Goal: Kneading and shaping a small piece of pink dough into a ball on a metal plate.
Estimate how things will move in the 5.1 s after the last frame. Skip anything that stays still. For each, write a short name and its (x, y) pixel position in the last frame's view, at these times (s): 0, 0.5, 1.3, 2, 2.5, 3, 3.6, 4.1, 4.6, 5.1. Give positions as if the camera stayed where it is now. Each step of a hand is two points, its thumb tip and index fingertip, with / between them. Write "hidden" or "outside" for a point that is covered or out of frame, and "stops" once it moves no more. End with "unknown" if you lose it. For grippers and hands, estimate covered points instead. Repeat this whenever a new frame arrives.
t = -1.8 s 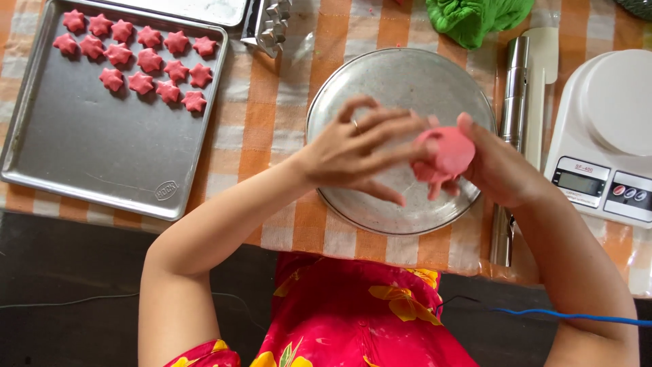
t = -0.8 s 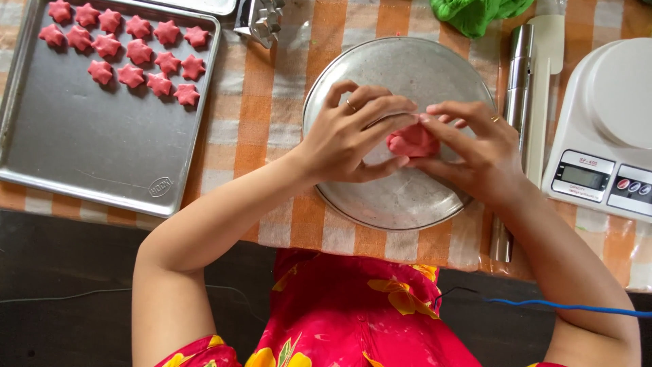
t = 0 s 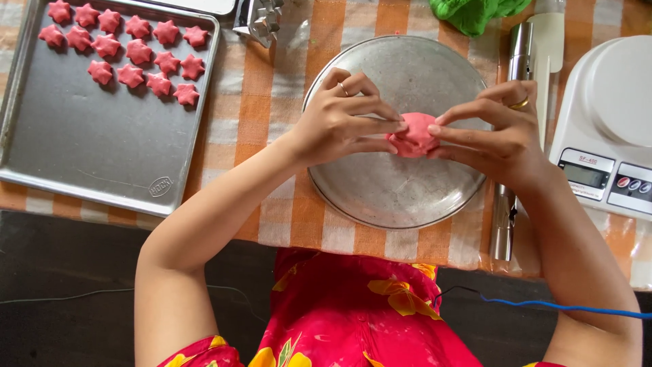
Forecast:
left hand: (399, 154)/(405, 131) (403, 171)/(406, 138) (399, 141)/(400, 132) (412, 171)/(412, 158) (413, 161)/(415, 147) (405, 151)/(405, 158) (400, 164)/(407, 112) (403, 158)/(418, 123) (417, 169)/(420, 127) (412, 164)/(416, 118)
right hand: (429, 154)/(432, 133) (420, 177)/(429, 134) (415, 178)/(429, 133) (424, 169)/(423, 161) (412, 156)/(418, 159) (418, 176)/(436, 172) (410, 167)/(426, 115) (410, 178)/(431, 129) (407, 162)/(429, 132) (407, 166)/(426, 130)

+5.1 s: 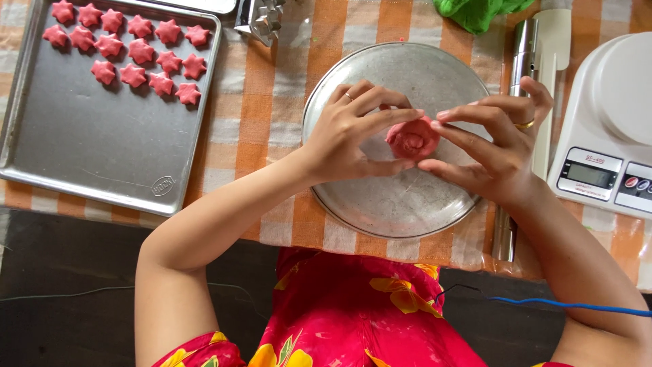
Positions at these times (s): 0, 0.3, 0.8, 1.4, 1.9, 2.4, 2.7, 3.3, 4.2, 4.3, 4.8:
left hand: (416, 162)/(420, 116) (415, 163)/(422, 126) (418, 153)/(420, 141) (418, 158)/(416, 140) (401, 175)/(402, 145) (396, 162)/(396, 147) (404, 176)/(412, 136) (420, 170)/(415, 149) (413, 147)/(399, 144) (405, 128)/(397, 141) (389, 121)/(398, 98)
right hand: (411, 164)/(430, 127) (412, 162)/(426, 128) (422, 158)/(431, 144) (420, 157)/(435, 140) (421, 169)/(428, 149) (427, 169)/(428, 155) (425, 182)/(430, 140) (425, 150)/(426, 156) (427, 146)/(430, 144) (439, 133)/(435, 133) (440, 129)/(427, 118)

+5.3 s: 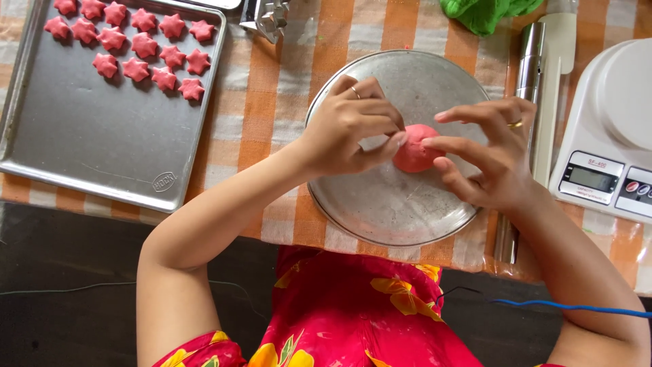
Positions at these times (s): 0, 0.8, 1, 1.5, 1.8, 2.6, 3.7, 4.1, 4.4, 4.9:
left hand: (408, 131)/(397, 138) (403, 137)/(393, 140) (412, 146)/(406, 139) (392, 107)/(392, 89) (393, 112)/(396, 93) (424, 198)/(430, 126) (425, 157)/(425, 145) (428, 164)/(424, 138) (419, 170)/(423, 134) (420, 176)/(418, 132)
right hand: (439, 155)/(431, 142) (420, 173)/(429, 138) (416, 179)/(427, 137) (411, 184)/(425, 139) (415, 175)/(419, 133) (451, 161)/(453, 126) (422, 161)/(429, 155) (414, 164)/(428, 143) (428, 170)/(436, 137) (433, 167)/(435, 137)

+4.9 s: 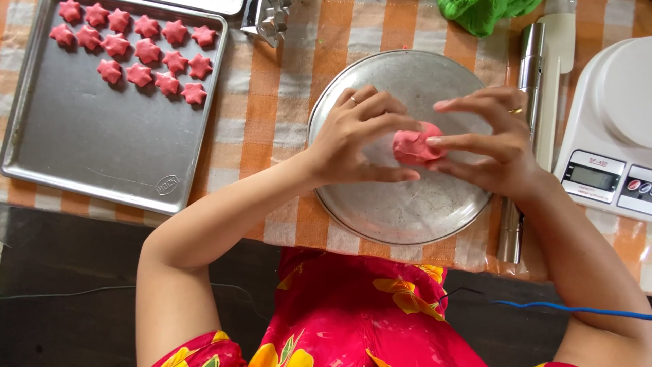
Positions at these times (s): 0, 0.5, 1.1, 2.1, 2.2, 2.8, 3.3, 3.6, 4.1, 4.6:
left hand: (419, 177)/(416, 133) (422, 169)/(416, 150) (420, 159)/(422, 149) (413, 187)/(396, 167) (419, 182)/(416, 160) (410, 153)/(425, 147) (415, 152)/(425, 132) (425, 162)/(422, 98) (428, 162)/(417, 110) (415, 181)/(390, 75)
right hand: (432, 168)/(434, 139) (448, 154)/(431, 152) (430, 154)/(430, 148) (436, 175)/(451, 172) (436, 176)/(445, 171) (444, 161)/(428, 156) (444, 153)/(423, 139) (424, 165)/(435, 109) (431, 149)/(431, 127) (421, 159)/(432, 121)

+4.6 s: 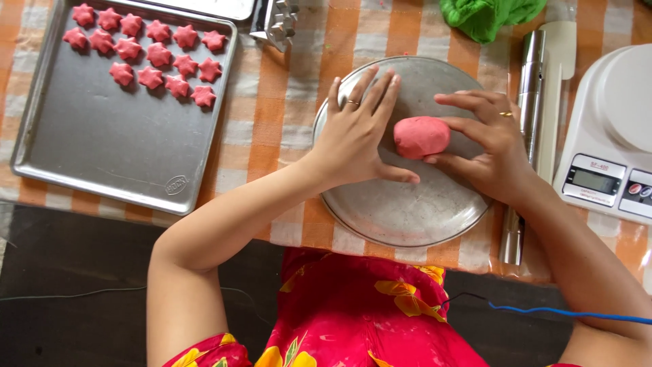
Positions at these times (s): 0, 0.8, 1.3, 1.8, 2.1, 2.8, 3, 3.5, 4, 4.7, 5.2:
small piece of pink dough: (422, 138) (412, 175) (419, 164) (426, 154) (422, 161) (413, 179) (410, 185) (427, 185) (444, 186) (465, 169) (464, 158)
left hand: (420, 183)/(395, 80) (414, 155)/(399, 58) (400, 121)/(389, 51) (409, 126)/(398, 51) (403, 125)/(389, 48) (401, 112)/(389, 51) (399, 114)/(390, 54) (396, 111)/(389, 52) (396, 115)/(400, 60) (400, 115)/(400, 66) (401, 110)/(397, 59)
right hand: (426, 161)/(437, 124) (396, 189)/(390, 166) (370, 170)/(371, 147) (422, 125)/(400, 102) (382, 191)/(377, 156) (360, 175)/(365, 158) (395, 209)/(369, 191) (370, 165)/(378, 149) (446, 186)/(449, 163) (447, 164)/(450, 121) (381, 163)/(381, 140)

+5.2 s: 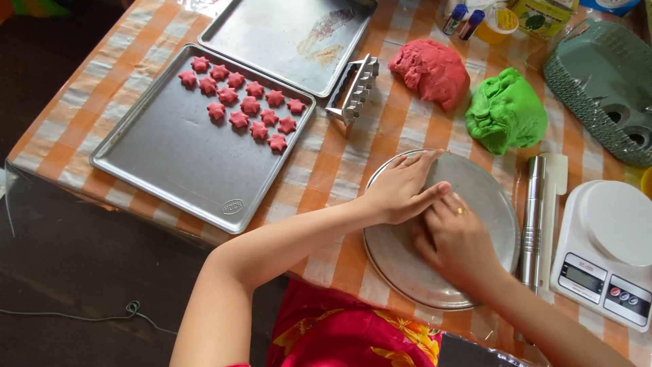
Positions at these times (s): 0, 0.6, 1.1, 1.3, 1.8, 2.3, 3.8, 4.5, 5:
small piece of pink dough: (487, 236) (488, 224) (445, 246) (453, 244) (456, 245) (456, 242) hidden hidden (479, 235)
right hand: (416, 228)/(418, 209) (473, 233)/(481, 202) (430, 260)/(432, 246) (447, 257)/(446, 237) (446, 258)/(449, 233) (442, 252)/(447, 212) (419, 222)/(418, 221) (429, 224)/(426, 219) (478, 229)/(471, 205)

